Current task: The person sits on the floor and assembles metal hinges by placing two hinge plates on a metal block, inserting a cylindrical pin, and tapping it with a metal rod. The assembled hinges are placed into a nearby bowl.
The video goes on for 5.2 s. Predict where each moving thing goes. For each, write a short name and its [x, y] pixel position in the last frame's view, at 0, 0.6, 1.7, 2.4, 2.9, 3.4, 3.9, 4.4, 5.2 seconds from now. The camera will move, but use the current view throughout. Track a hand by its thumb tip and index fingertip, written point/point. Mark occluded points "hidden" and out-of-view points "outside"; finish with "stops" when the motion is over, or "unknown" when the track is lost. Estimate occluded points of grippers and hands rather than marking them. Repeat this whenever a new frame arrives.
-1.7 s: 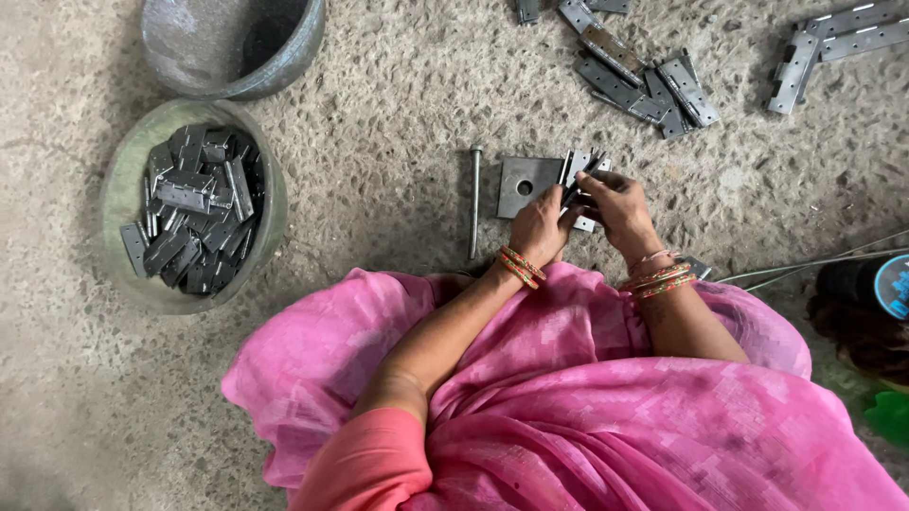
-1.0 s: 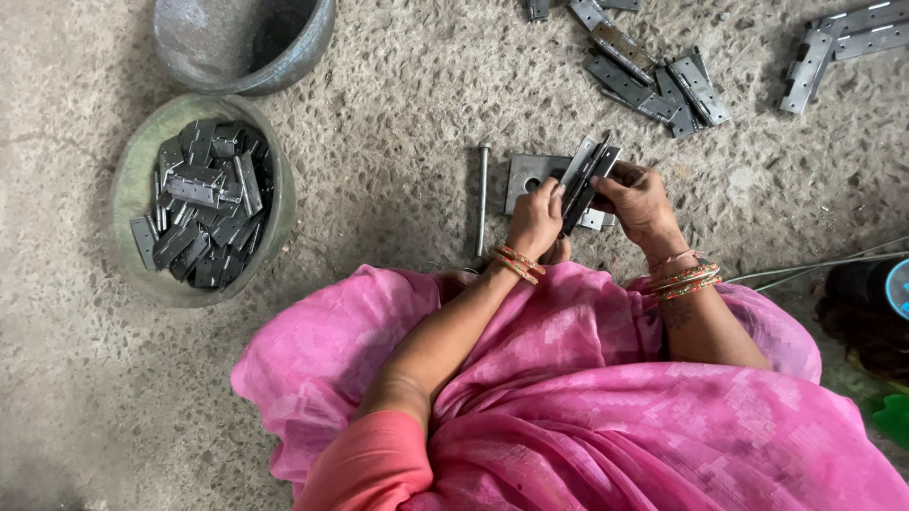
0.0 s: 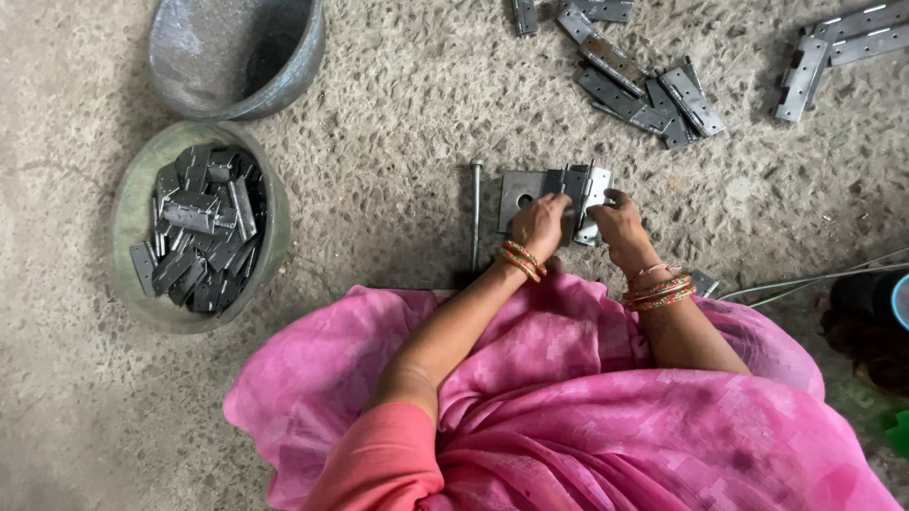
steel hinge: [609, 92] [617, 85] [498, 86] [580, 202] [589, 218] [585, 213] [553, 195] [558, 201] hidden
left hand: [566, 211]/[566, 205] [620, 124]/[650, 79] [502, 98]/[487, 90] [569, 223]/[560, 207] [579, 224]/[579, 212] [559, 211]/[560, 211] [541, 187]/[539, 193] [563, 201]/[543, 191] [622, 211]/[597, 181]
right hand: [596, 221]/[579, 198] [624, 176]/[643, 153] [609, 183]/[622, 163] [589, 182]/[591, 173] [605, 188]/[609, 168] [614, 189]/[617, 175] [621, 182]/[612, 182] [629, 179]/[625, 191] [623, 188]/[634, 196]

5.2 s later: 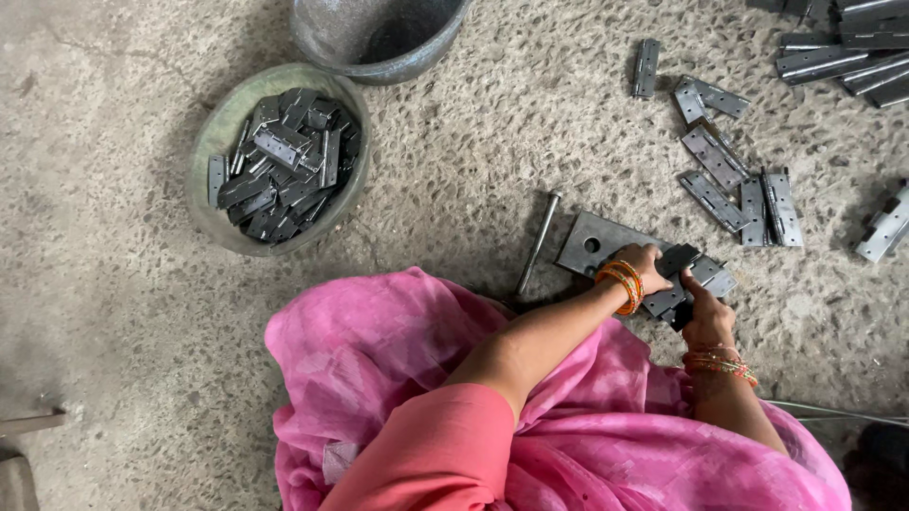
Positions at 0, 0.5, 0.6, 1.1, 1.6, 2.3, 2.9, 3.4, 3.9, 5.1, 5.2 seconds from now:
metal rod with a head: [538, 243] [538, 243] [538, 243] [538, 243] [541, 232] [650, 193] [672, 233] [652, 194] [653, 180] [674, 259] [655, 263]
stack of steel hinges: [685, 284] [675, 239] [653, 249] [637, 256] [641, 258] [644, 257] [645, 260] [641, 257] stops
left hand: [678, 288]/[660, 252] [661, 253]/[651, 210] [641, 256]/[645, 216] [571, 244]/[587, 226] [523, 271]/[521, 259] [592, 236]/[596, 223] [613, 263]/[612, 248] [597, 241]/[596, 226] [596, 232]/[596, 219] [625, 281]/[618, 269] [619, 280]/[611, 273]
right hand: [687, 267]/[693, 278] [663, 248]/[677, 236] [644, 259]/[662, 242] [631, 259]/[639, 250] [628, 264]/[635, 253] stops

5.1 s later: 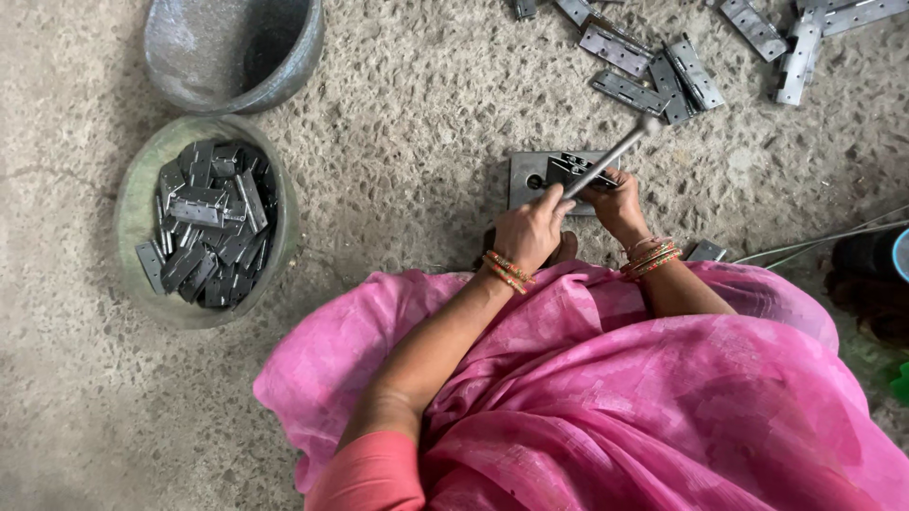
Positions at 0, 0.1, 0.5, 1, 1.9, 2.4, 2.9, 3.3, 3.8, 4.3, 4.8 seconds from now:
metal rod with a head: [605, 162] [591, 172] [601, 163] [461, 154] [467, 182] stops
stack of steel hinges: [579, 173] [579, 174] [583, 171] [588, 163] [604, 146] [560, 171] [312, 103] [212, 175] stops
steel hinge: [629, 92] [629, 92] [629, 92] [629, 92] [629, 92] [629, 92] [629, 92] [629, 92] [629, 92] [629, 92] [634, 112]
left hand: [573, 200]/[564, 191] [568, 201]/[559, 197] [569, 200]/[562, 190] [464, 170]/[463, 179] [603, 170]/[587, 144] [559, 186]/[562, 172] [310, 117]/[313, 119] [271, 173]/[263, 172] [446, 169]/[446, 168] [606, 132]/[604, 126] [633, 99]/[632, 101]
right hand: [572, 186]/[572, 172] [574, 185]/[573, 166] [578, 184]/[577, 172] [578, 175]/[580, 162] [594, 163]/[598, 151] [587, 131]/[578, 152] [573, 129]/[546, 148] [682, 124]/[650, 140] [713, 140]/[676, 150] [750, 131]/[711, 131] [737, 121]/[697, 118]

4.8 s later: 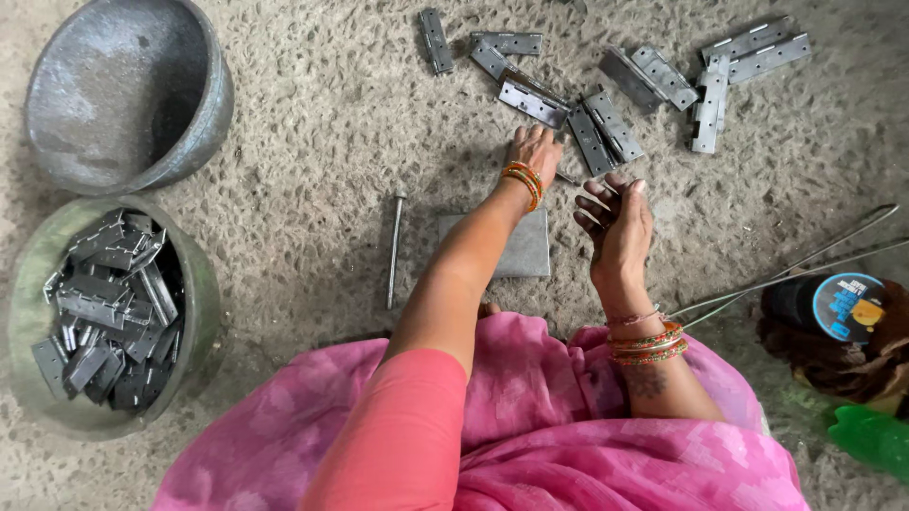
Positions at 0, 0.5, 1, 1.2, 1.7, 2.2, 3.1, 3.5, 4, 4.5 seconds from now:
steel hinge: [554, 165] [460, 161] [472, 222] [513, 226] [545, 223] [598, 208] [688, 199] [678, 201] [650, 203] [606, 207]
steel hinge: [614, 128] [614, 128] [614, 128] [614, 128] [614, 128] [614, 128] [602, 149] [584, 154] [561, 169] [460, 184]
left hand: [553, 151]/[553, 151] [474, 151]/[466, 159] [459, 248]/[455, 239] [506, 252]/[497, 235] [522, 220]/[516, 216] [545, 179]/[546, 196] [588, 140]/[594, 130] [556, 150]/[566, 139] [537, 162]/[539, 170] [465, 216]/[452, 204]
right hand: [644, 184]/[608, 178] [596, 187]/[573, 188] [539, 217]/[540, 208] [529, 222]/[528, 223] [553, 210]/[543, 219] [627, 194]/[611, 190] [696, 183]/[708, 180] [683, 186]/[698, 165] [638, 195]/[657, 173] [596, 199]/[598, 180]

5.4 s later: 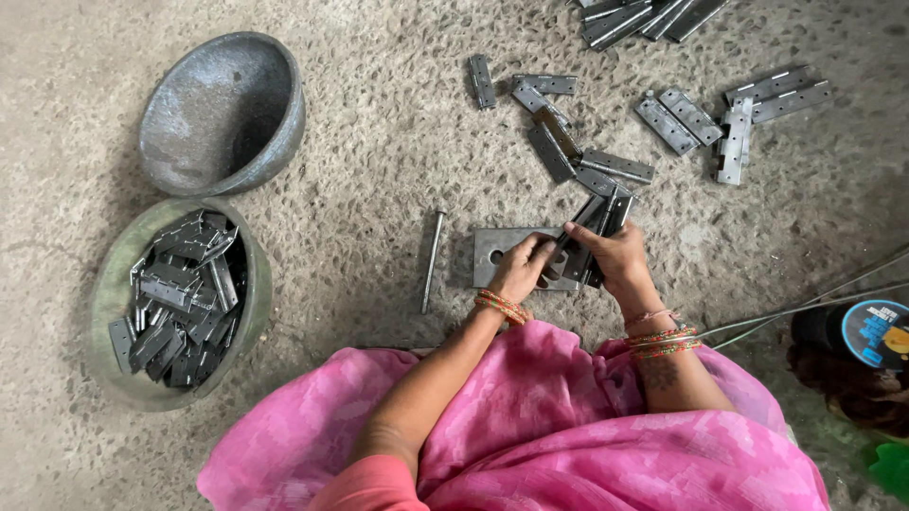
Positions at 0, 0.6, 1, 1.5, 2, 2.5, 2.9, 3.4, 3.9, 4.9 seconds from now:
steel hinge: [604, 234] [588, 238] [588, 244] [594, 240] [714, 230] [703, 224] [666, 220] [564, 259] [549, 257] [537, 262]
steel hinge: [571, 231] [566, 227] [556, 238] [559, 215] [725, 215] [709, 209] [666, 212] hidden hidden hidden
steel hinge: [602, 185] [602, 185] [602, 185] [602, 185] [602, 185] [598, 174] [537, 185] [457, 198] [460, 242] [416, 267]
left hand: [553, 245]/[555, 244] [550, 251]/[543, 250] [540, 237]/[544, 241] [539, 228]/[536, 234] [573, 222]/[579, 221] [627, 201]/[630, 198] [543, 190]/[550, 178] [472, 203]/[465, 199] [492, 251]/[481, 232] [476, 257]/[464, 246]
right hand: [572, 228]/[583, 222] [568, 236]/[579, 221] [575, 235]/[581, 222] [595, 206]/[580, 213] [718, 201]/[722, 195] [704, 198]/[717, 188] [659, 202]/[672, 192] [553, 249]/[570, 234] [549, 256]/[586, 221] [551, 278]/[556, 254]

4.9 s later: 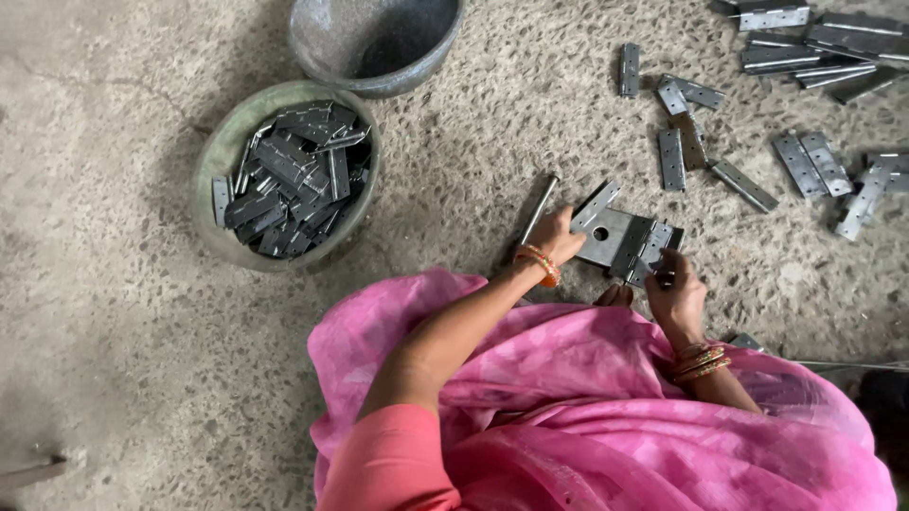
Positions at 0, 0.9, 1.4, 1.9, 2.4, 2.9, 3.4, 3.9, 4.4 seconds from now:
steel hinge: [648, 251] [652, 254] [652, 254] [652, 254] [652, 254] [652, 254] [652, 254] [652, 254] [676, 262]
steel hinge: [594, 206] [562, 235] [584, 245] [658, 290] [653, 247] [639, 252] [631, 252] [643, 252] [663, 259]
left hand: [584, 230]/[574, 217] [556, 256]/[548, 249] [572, 262]/[563, 252] [623, 317]/[618, 295] [621, 258]/[618, 255] [607, 244]/[602, 250] [597, 243]/[594, 245] [620, 267]/[613, 251] [642, 272]/[645, 256]
right hand: [649, 272]/[661, 252] [591, 353]/[594, 332] [603, 323]/[602, 304] [649, 292]/[645, 297] [655, 254]/[654, 248] [653, 258]/[646, 253] [664, 262]/[663, 253] [666, 264]/[679, 258] [654, 249]/[680, 267]

